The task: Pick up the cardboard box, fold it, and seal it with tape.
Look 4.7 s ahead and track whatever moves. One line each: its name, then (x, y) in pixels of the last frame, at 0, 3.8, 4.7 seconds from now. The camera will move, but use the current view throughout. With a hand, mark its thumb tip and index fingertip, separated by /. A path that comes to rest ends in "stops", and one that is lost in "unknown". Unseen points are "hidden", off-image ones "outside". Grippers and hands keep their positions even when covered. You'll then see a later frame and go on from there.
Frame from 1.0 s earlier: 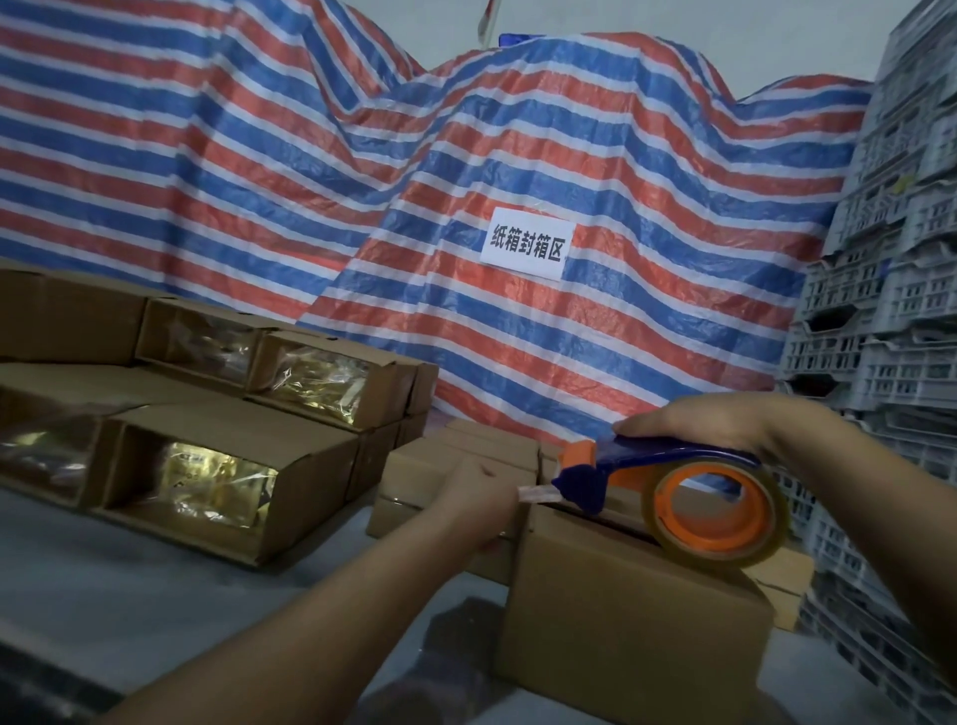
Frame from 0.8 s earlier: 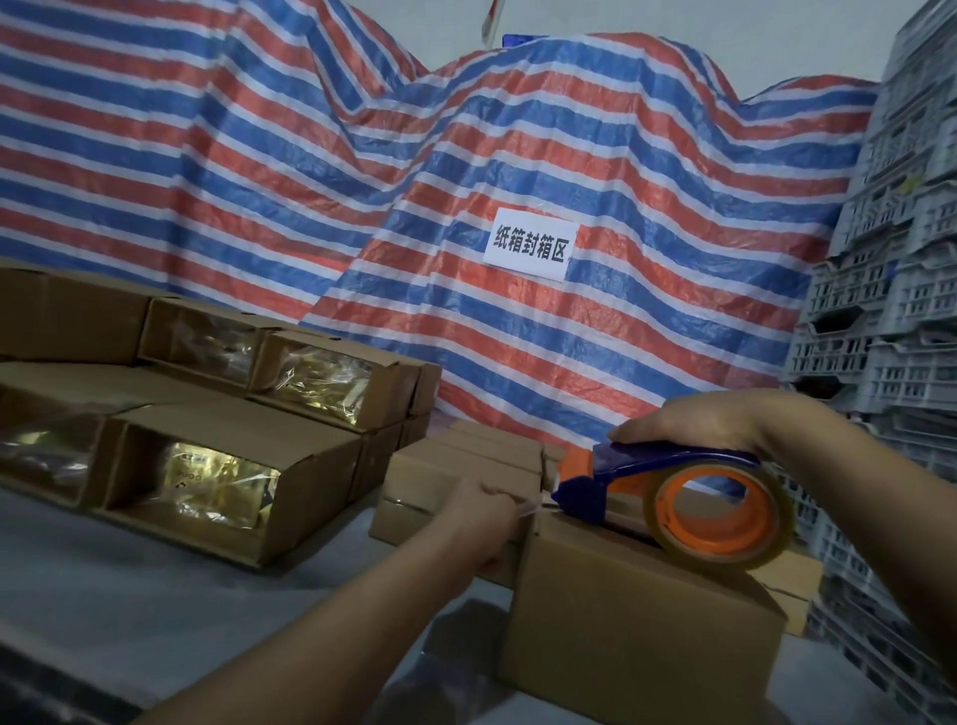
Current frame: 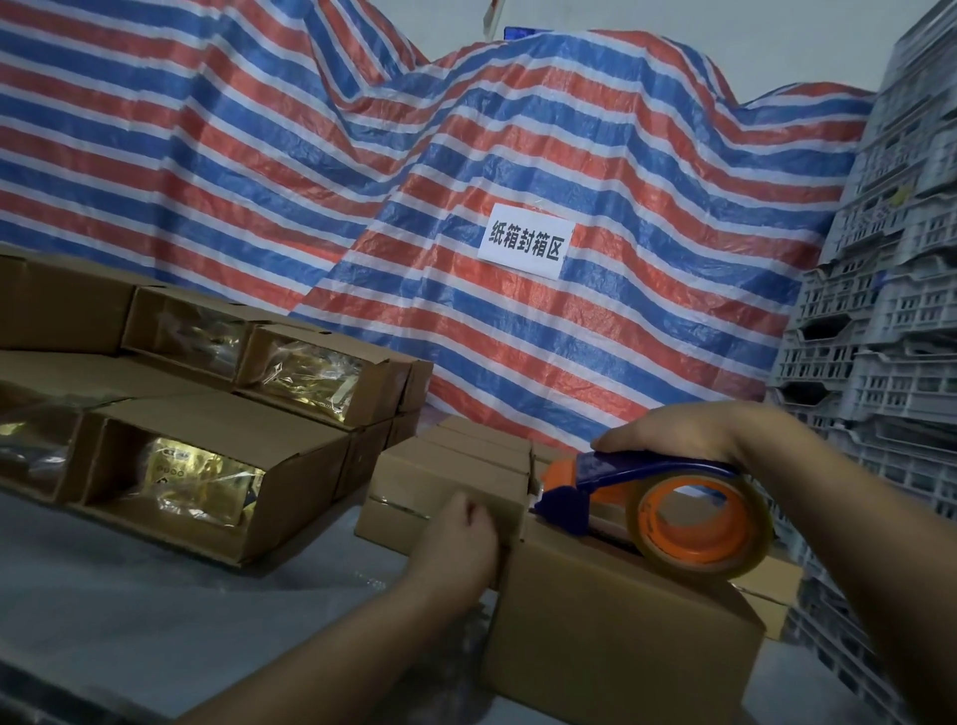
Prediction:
orange and blue tape dispenser: (658, 508) (849, 672) outside
left hand: (489, 502)/(501, 509) (786, 668)/(774, 572) (788, 668)/(781, 571)
right hand: (601, 470)/(588, 473) (789, 601)/(853, 635) (751, 557)/(716, 576)

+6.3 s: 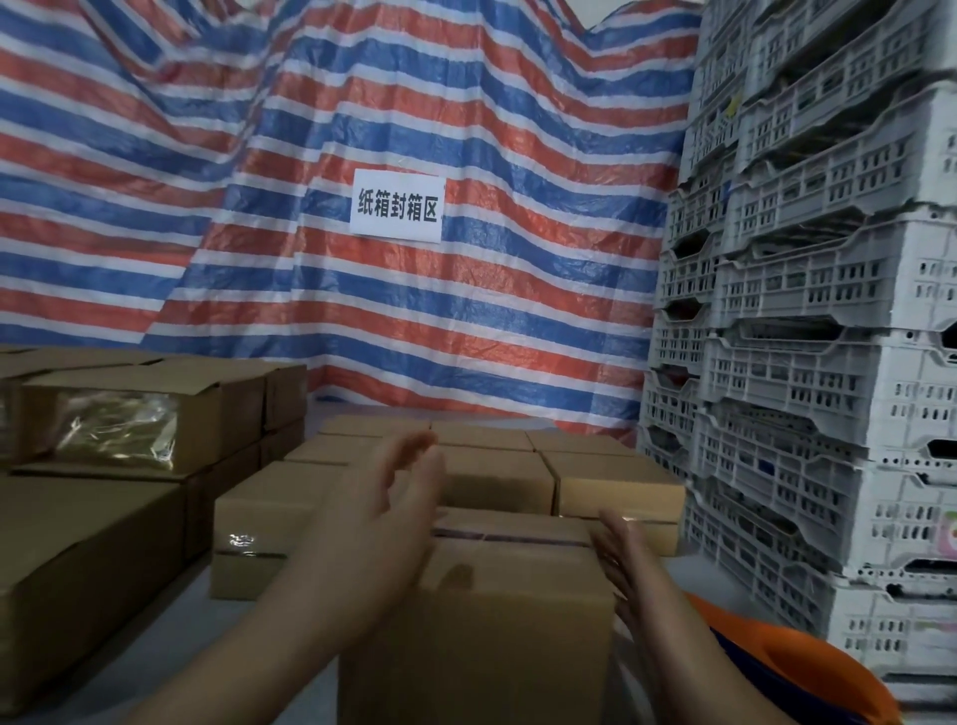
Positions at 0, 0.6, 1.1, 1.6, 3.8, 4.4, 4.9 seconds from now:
brown cardboard box: (478, 620) (502, 562) (496, 587) (487, 548) (476, 486) stops
brown cardboard box with gold packet: (142, 419) (142, 419) (142, 419) (142, 419) (140, 422) (166, 424) (185, 379)
left hand: (435, 444)/(448, 432) (441, 490)/(431, 498) (465, 514)/(449, 493) (472, 542)/(465, 485) (45, 367)/(52, 329) (54, 401)/(84, 354) (71, 283)/(78, 291)
right hand: (616, 547)/(575, 531) (560, 503)/(561, 529) (564, 482)/(573, 496) (500, 567)/(511, 490) (85, 389)/(127, 348) (191, 395)/(176, 393) (186, 298)/(199, 315)

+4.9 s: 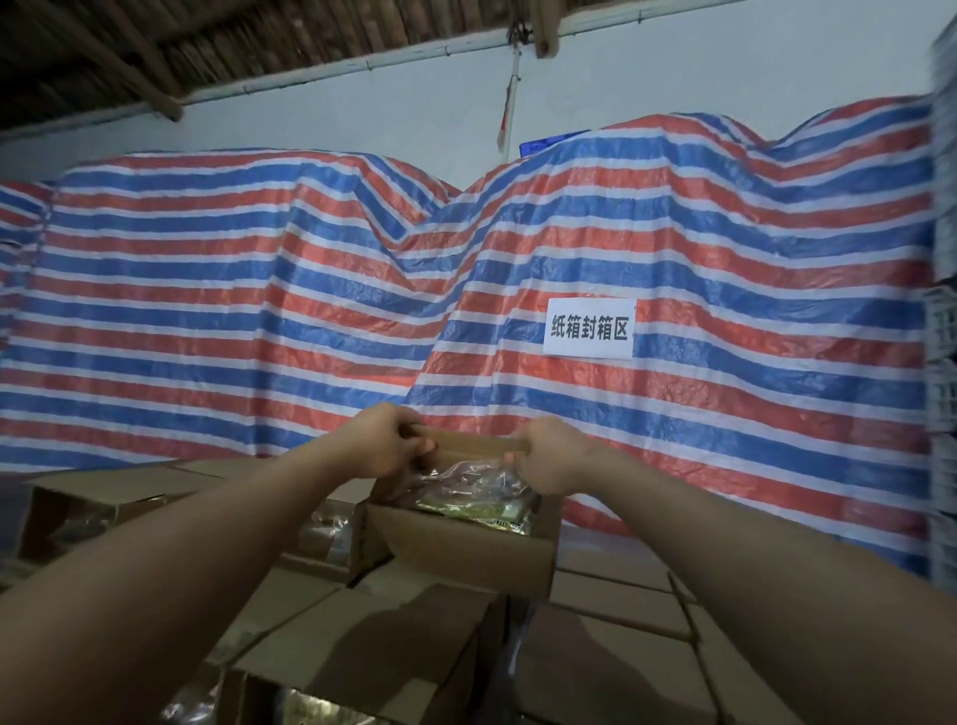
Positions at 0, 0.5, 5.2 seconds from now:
brown cardboard box with gold packet: (467, 511) (622, 651) outside
left hand: (428, 440)/(429, 445) (535, 507)/(525, 508) (642, 638)/(730, 724)
right hand: (506, 453)/(510, 465) (667, 524)/(649, 543) outside

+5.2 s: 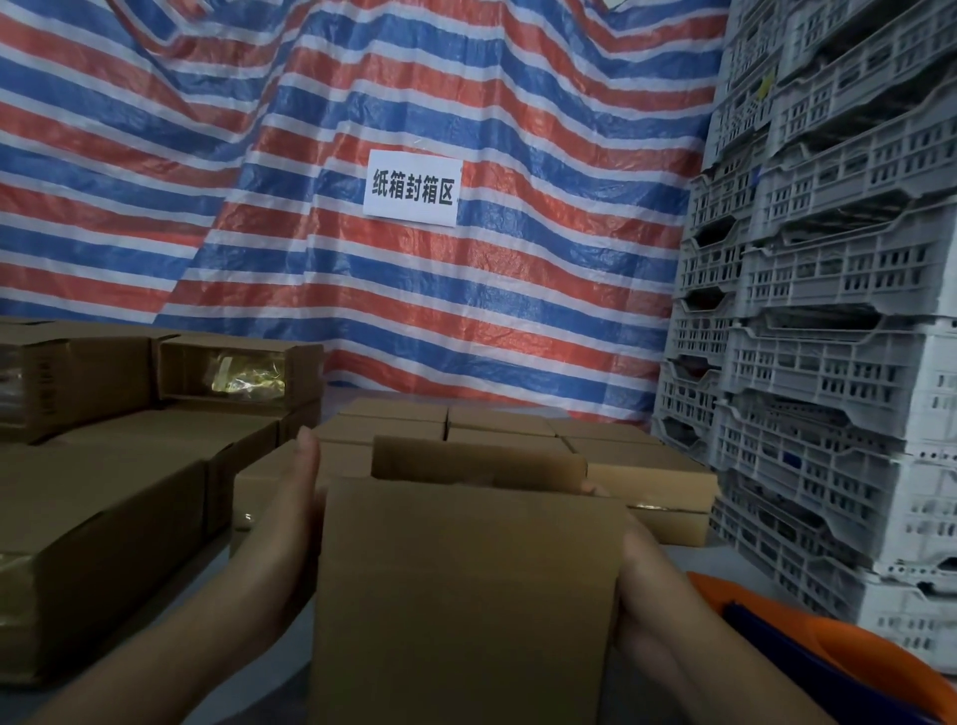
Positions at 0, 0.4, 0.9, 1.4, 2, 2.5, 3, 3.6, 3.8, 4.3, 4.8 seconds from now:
orange and blue tape dispenser: (830, 658) (830, 658) (830, 658) (830, 658) (830, 658) (830, 658) (830, 658) (830, 658) (827, 692) (768, 583) (546, 441)
brown cardboard box with gold packet: (468, 590) (471, 600) (469, 610) (467, 617) (469, 622) (473, 616) (478, 631) (474, 654) (471, 666) (464, 653) (464, 653)
left hand: (312, 422)/(398, 486) (375, 476)/(395, 503) (388, 497)/(410, 520) (385, 506)/(376, 411) (384, 496)/(414, 497) (350, 431)/(357, 402) (579, 597)/(536, 509) (568, 534)/(535, 542) (529, 480)/(521, 540) (461, 415)/(485, 465) (401, 370)/(451, 435)
right hand: (546, 521)/(533, 501) (559, 504)/(537, 498) (563, 493)/(542, 483) (554, 513)/(538, 475) (559, 504)/(534, 480) (563, 506)/(533, 503) (562, 509)/(532, 507) (694, 556)/(739, 536) (732, 621)/(792, 619) (732, 508)/(785, 552) (503, 335)/(514, 385)

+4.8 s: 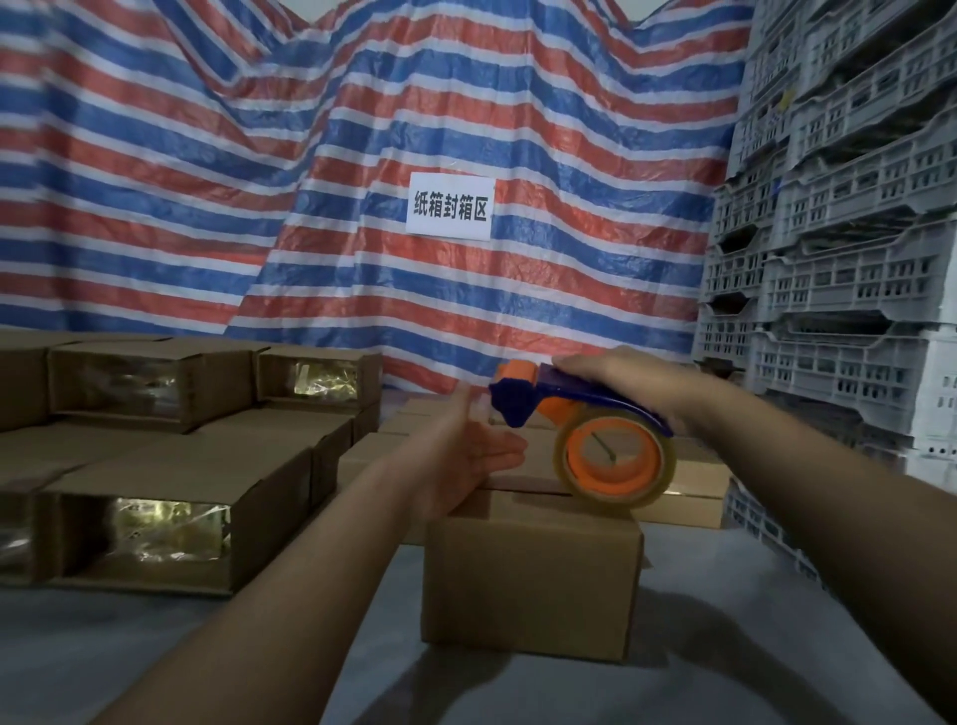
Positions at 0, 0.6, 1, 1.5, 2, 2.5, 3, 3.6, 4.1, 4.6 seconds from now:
orange and blue tape dispenser: (586, 429) (584, 436) (624, 436) (615, 442) (595, 453) (590, 460) stops
left hand: (476, 379)/(509, 428) (492, 434)/(511, 432) (464, 437)/(481, 434) (449, 433)/(462, 432) (423, 449)/(425, 474) (424, 461)/(425, 493) (427, 468)/(427, 494) (441, 490)/(448, 527) (399, 441)/(419, 480) (469, 466)/(462, 485)
right hand: (551, 352)/(558, 390) (540, 362)/(549, 400) (572, 365)/(589, 408) (558, 375)/(583, 410) (531, 389)/(558, 417) (524, 396)/(544, 423) (522, 399)/(548, 427) (527, 416)/(539, 425) (528, 406)/(540, 431) (519, 402)/(550, 429)

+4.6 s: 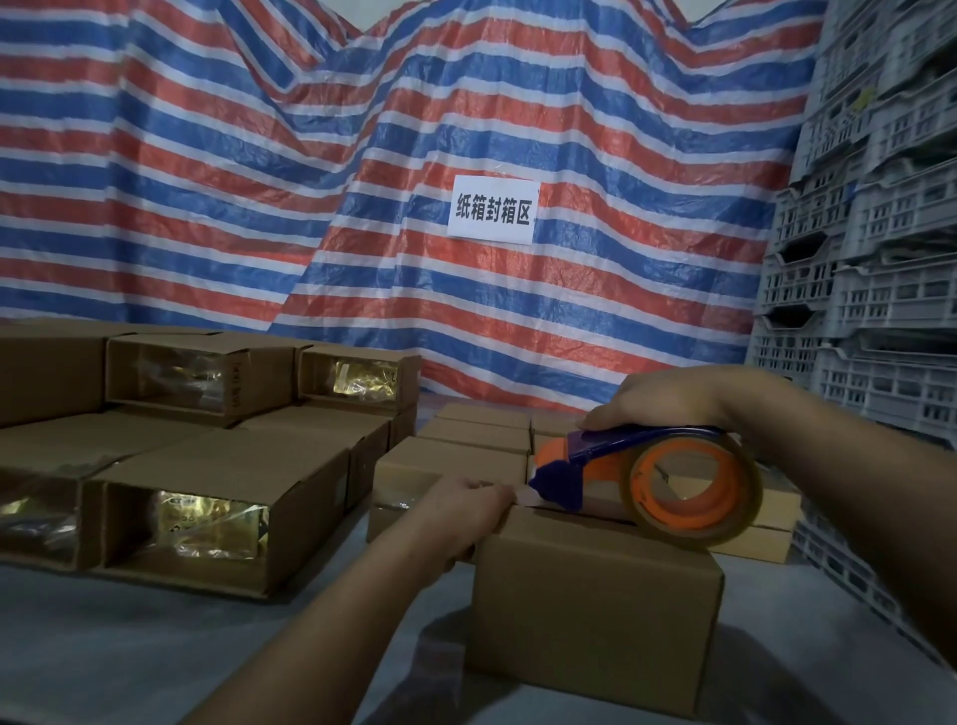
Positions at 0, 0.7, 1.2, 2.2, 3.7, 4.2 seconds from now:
orange and blue tape dispenser: (653, 480) (745, 499) (755, 492) (832, 531) (860, 636) (879, 689)
left hand: (512, 479)/(503, 498) (527, 458)/(505, 474) (627, 565)/(597, 497) (728, 603)/(685, 508) (728, 604)/(705, 515) (728, 605)/(705, 511)
right hand: (569, 413)/(604, 444) (639, 447)/(688, 463) (653, 430)/(709, 457) (716, 470)/(766, 489) (789, 584)/(846, 598) (781, 614)/(844, 623)

